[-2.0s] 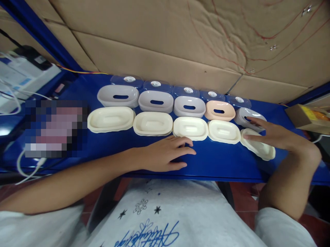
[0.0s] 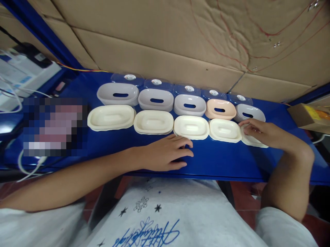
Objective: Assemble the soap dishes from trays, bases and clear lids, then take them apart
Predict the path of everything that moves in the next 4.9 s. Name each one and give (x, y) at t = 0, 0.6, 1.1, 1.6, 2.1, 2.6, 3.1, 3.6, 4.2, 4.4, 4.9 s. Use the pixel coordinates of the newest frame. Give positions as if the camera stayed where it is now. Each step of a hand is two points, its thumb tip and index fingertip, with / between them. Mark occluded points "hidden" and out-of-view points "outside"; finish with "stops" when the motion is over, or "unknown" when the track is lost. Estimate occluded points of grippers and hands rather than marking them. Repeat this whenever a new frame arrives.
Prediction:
cream oval soap tray: (111, 117) (111, 117) (111, 117) (109, 119) (107, 139) (105, 142) (161, 149) (168, 155) (168, 153) (169, 152) (170, 156)
lavender slotted soap dish base: (118, 95) (118, 95) (118, 95) (118, 95) (118, 95) (118, 95) (118, 95) (118, 95) (116, 95) (117, 94) (140, 101)
left hand: (186, 163)/(192, 159) (181, 140)/(186, 137) (128, 125)/(128, 118) (131, 124)/(129, 124) (122, 123)/(124, 123) (133, 135)/(132, 142) (170, 177)/(177, 173) (175, 168)/(169, 156) (173, 172)/(174, 152) (172, 171)/(175, 151) (174, 182)/(176, 154)
right hand: (243, 129)/(239, 127) (245, 125)/(239, 119) (232, 126)/(225, 123) (230, 129)/(224, 125) (226, 130)/(219, 126) (225, 129)/(219, 127) (225, 131)/(218, 127) (204, 135)/(195, 136) (118, 105)/(103, 84) (126, 108)/(112, 87) (150, 122)/(138, 93)

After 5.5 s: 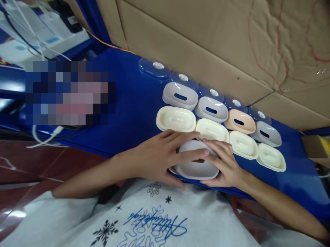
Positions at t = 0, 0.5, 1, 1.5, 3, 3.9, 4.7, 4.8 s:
clear lid with sticker: (154, 69) (154, 69) (154, 69) (154, 69) (149, 72) (206, 164) (199, 168) (198, 166)
left hand: (185, 191)/(207, 152) (183, 184)/(205, 152) (181, 185)/(201, 154) (182, 187)/(196, 155) (185, 186)/(195, 154) (186, 189)/(201, 139) (178, 180)/(197, 136) (178, 181)/(197, 137)
right hand: (199, 177)/(198, 155) (198, 183)/(194, 157) (199, 186)/(194, 161) (200, 184)/(195, 159) (147, 82)/(147, 64) (204, 185)/(215, 150) (199, 193)/(201, 153) (198, 192)/(200, 152)

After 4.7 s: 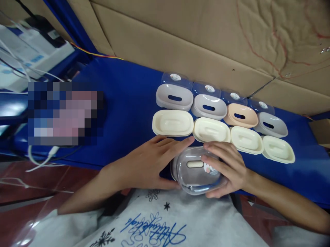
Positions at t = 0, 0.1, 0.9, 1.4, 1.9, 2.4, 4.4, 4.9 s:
lavender slotted soap dish base: (194, 166) (194, 165) (198, 165) (199, 165) (198, 165) (197, 165) (130, 78) (147, 72)
clear lid with sticker: (201, 171) (200, 169) (201, 165) (201, 166) (200, 166) (198, 165) (131, 70) (148, 65)
left hand: (181, 185)/(195, 138) (182, 186)/(195, 139) (187, 187)/(198, 144) (187, 186)/(199, 147) (186, 184)/(198, 148) (183, 189)/(199, 150) (123, 83)/(118, 61) (135, 73)/(141, 60)
right hand: (204, 197)/(201, 156) (203, 196)/(200, 155) (204, 189)/(202, 154) (203, 189)/(201, 155) (202, 186)/(198, 154) (200, 184)/(199, 151) (199, 183)/(188, 160) (199, 183)/(188, 160)

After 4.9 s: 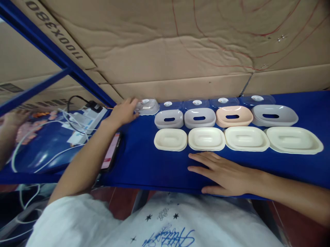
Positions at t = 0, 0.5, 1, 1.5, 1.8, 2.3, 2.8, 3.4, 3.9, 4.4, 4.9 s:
cream oval soap tray: (171, 139) (171, 139) (172, 141) (176, 167) (179, 176) (182, 168) (180, 167) (181, 173) (182, 180) (182, 179) (182, 164)
lavender slotted soap dish base: (169, 119) (169, 119) (169, 119) (169, 119) (169, 119) (169, 122) (170, 129) (178, 164) stops
left hand: (139, 112)/(142, 102) (168, 131)/(170, 124) (168, 142)/(169, 140) (178, 163)/(178, 162) (177, 156)/(180, 155) (167, 134)/(168, 129) (170, 141)/(168, 121) (173, 186)/(185, 151) (163, 190)/(185, 149) (165, 183)/(184, 147) (164, 180)/(182, 147)
right hand: (203, 191)/(188, 169) (202, 191)/(188, 170) (204, 179)/(194, 169) (205, 168)/(195, 164) (205, 168)/(196, 163) (205, 186)/(191, 172) (204, 183)/(188, 165) (203, 182)/(192, 164) (203, 172)/(193, 159) (202, 174)/(193, 159) (203, 173)/(194, 162)

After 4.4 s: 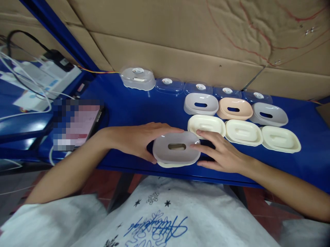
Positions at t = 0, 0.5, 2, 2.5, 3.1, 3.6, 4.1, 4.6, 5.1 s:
cream oval soap tray: (176, 165) (177, 150) hidden hidden hidden hidden hidden hidden hidden
clear lid with sticker: (169, 86) (169, 86) (169, 86) (169, 86) (169, 86) (162, 99) (183, 142) (179, 150) (174, 153)
left hand: (159, 169)/(184, 133) (157, 165)/(181, 133) (159, 174)/(182, 142) (160, 172)/(181, 141) (171, 110)/(173, 91) (168, 109)/(165, 92) (174, 159)/(191, 128) (170, 172)/(194, 142) (159, 179)/(191, 144)
right hand: (198, 162)/(191, 147) (199, 161)/(191, 149) (201, 163)/(190, 158) (198, 166)/(189, 155) (196, 164)/(186, 148) (197, 163)/(187, 149) (208, 159)/(208, 148) (202, 156)/(194, 148) (201, 158)/(192, 147)

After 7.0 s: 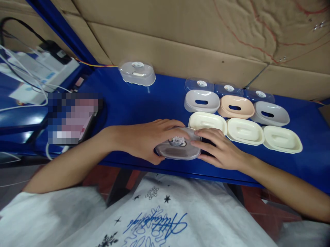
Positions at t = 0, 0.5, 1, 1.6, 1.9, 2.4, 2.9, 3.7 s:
lavender slotted soap dish base: (177, 145) (178, 144) (180, 144) (165, 100) (166, 91) (168, 86) (169, 82) (169, 82)
clear lid with sticker: (178, 143) (179, 141) (180, 141) (165, 94) (165, 85) (167, 80) (168, 76) (168, 76)
left hand: (161, 156)/(189, 140) (169, 161)/(190, 139) (170, 156)/(191, 138) (160, 110)/(166, 93) (160, 97)/(163, 94) (169, 108)/(171, 99) (167, 109)/(171, 99) (176, 135)/(188, 125)
right hand: (198, 156)/(190, 144) (198, 156)/(190, 144) (198, 155)/(190, 144) (198, 152)/(189, 139) (198, 152)/(189, 140) (199, 152)/(190, 141) (199, 152)/(190, 141) (205, 135)/(202, 118)

